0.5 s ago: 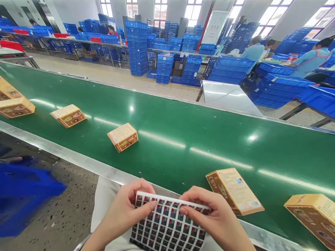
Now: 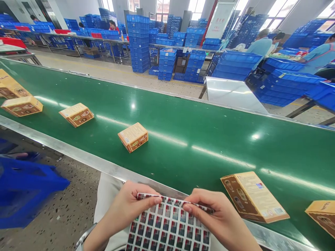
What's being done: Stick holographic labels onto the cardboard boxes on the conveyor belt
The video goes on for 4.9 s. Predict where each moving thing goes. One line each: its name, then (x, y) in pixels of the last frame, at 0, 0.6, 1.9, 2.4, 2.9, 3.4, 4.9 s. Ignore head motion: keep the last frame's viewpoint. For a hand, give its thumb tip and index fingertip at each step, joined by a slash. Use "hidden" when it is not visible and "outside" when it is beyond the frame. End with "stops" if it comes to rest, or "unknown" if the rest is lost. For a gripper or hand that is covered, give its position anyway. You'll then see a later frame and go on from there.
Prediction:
sheet of holographic labels: (170, 226) (169, 228) (169, 220) (161, 215) (156, 228) (177, 231) (197, 237)
tan and brown cardboard box: (133, 137) (133, 137) (133, 137) (133, 137) (183, 160) (180, 167) (215, 182)
left hand: (160, 198)/(160, 210) (166, 204)/(171, 211) (159, 193)/(159, 202) (154, 185)/(146, 202) (167, 237)/(170, 236) (177, 236)/(184, 236) (197, 228)/(192, 236)
right hand: (181, 203)/(183, 217) (178, 206)/(177, 214) (189, 196)/(188, 207) (203, 192)/(195, 194) (185, 156)/(190, 136) (193, 157)/(189, 158) (231, 166)/(234, 168)

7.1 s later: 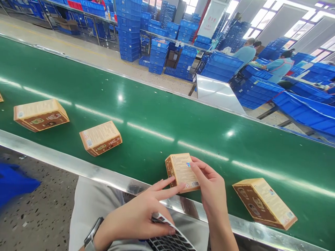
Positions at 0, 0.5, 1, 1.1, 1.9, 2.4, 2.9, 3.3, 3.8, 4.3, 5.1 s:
sheet of holographic labels: (170, 236) (173, 237) (142, 232) (134, 234) (135, 206) (143, 212) (165, 227) (170, 232) (177, 237) (163, 228) (152, 234)
tan and brown cardboard box: (183, 173) (194, 177) (314, 219) stops
tan and brown cardboard box: (101, 138) (101, 138) (101, 138) (101, 138) (101, 138) (101, 138) (164, 166) (173, 170) (187, 173) (285, 210) (285, 210)
left hand: (172, 237)/(176, 239) (181, 243)/(189, 246) (160, 249)/outside (150, 248)/(155, 250) (125, 184)/(118, 205) (133, 193)/(133, 209) (157, 223)/(162, 227) (167, 230)/(172, 235) (174, 235)/(178, 243) (161, 206)/(161, 218) (150, 225)/(154, 233)
right hand: (190, 161)/(189, 167) (197, 163)/(205, 164) (187, 148)/(186, 146) (157, 143)/(161, 135) (164, 171)/(157, 170) (179, 175)/(177, 178) (177, 156)/(174, 162) (183, 159)/(182, 165) (192, 161)/(200, 161) (210, 178)/(205, 173) (180, 156)/(183, 145)

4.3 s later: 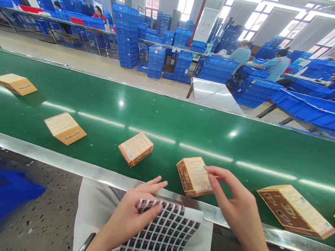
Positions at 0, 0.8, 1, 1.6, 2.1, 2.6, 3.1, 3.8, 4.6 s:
sheet of holographic labels: (163, 227) (151, 231) (147, 235) (160, 223) (171, 227) (179, 234) (166, 229) (150, 220) (142, 226)
tan and brown cardboard box: (136, 149) (136, 149) (155, 158) (162, 165) (171, 169) (181, 171) (270, 203) stops
left hand: (160, 206)/(161, 218) (150, 224)/(153, 230) (150, 234)/(154, 241) (149, 220)/(157, 231) (159, 221)/(166, 236) (169, 226)/(177, 247) (167, 211)/(171, 218) (151, 194)/(154, 204) (145, 223)/(144, 228)
right hand: (207, 176)/(203, 172) (178, 156)/(181, 147) (160, 154)/(163, 134) (173, 157)/(172, 161) (180, 157)/(182, 166) (187, 161)/(191, 166) (206, 170)/(204, 166) (176, 186)/(176, 191) (171, 146)/(166, 125)

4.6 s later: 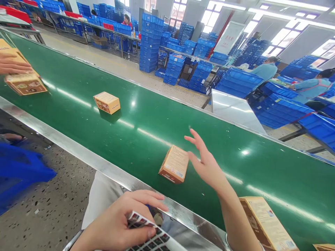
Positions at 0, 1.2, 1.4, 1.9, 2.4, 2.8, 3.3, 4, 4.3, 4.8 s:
sheet of holographic labels: (152, 236) (181, 247) (184, 248) outside (169, 243) (143, 222) (155, 227) (159, 228) (163, 231) (178, 248)
tan and brown cardboard box: (174, 164) (194, 184) (197, 187) (209, 192) (250, 221) stops
tan and brown cardboard box: (107, 102) (107, 102) (107, 102) (107, 102) (107, 102) (145, 121) (161, 168) (174, 175) (174, 175) (192, 183)
left hand: (155, 233)/(154, 238) (175, 237)/(179, 249) (178, 241)/outside (181, 247)/outside (169, 234)/(168, 240) (155, 232)/(151, 237) (156, 222)/(151, 231) (159, 202)/(150, 228) (160, 205)/(154, 227) (172, 234)/(178, 246)
right hand: (186, 155)/(183, 133) (201, 174)/(198, 178) (204, 176)/(203, 181) (215, 178)/(221, 181) (206, 155)/(207, 147) (145, 127)/(148, 115) (174, 159)/(149, 147) (176, 199)/(169, 197) (192, 202)/(188, 202) (205, 175)/(199, 179)

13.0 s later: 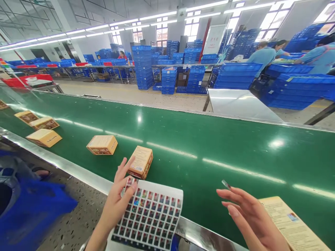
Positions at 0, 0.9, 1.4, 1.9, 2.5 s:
sheet of holographic labels: (148, 215) (176, 237) (194, 247) (174, 246) (174, 247)
tan and brown cardboard box: (140, 162) (168, 174) (179, 177) (194, 184) (194, 184)
left hand: (136, 179)/(136, 192) (168, 205)/(164, 223) (182, 219)/(179, 236) (173, 222)/(167, 243) (170, 219)/(167, 235)
right hand: (231, 205)/(226, 190) (173, 162)/(176, 169) (185, 162)/(192, 159) (181, 223)/(175, 219) (179, 221)/(174, 230)

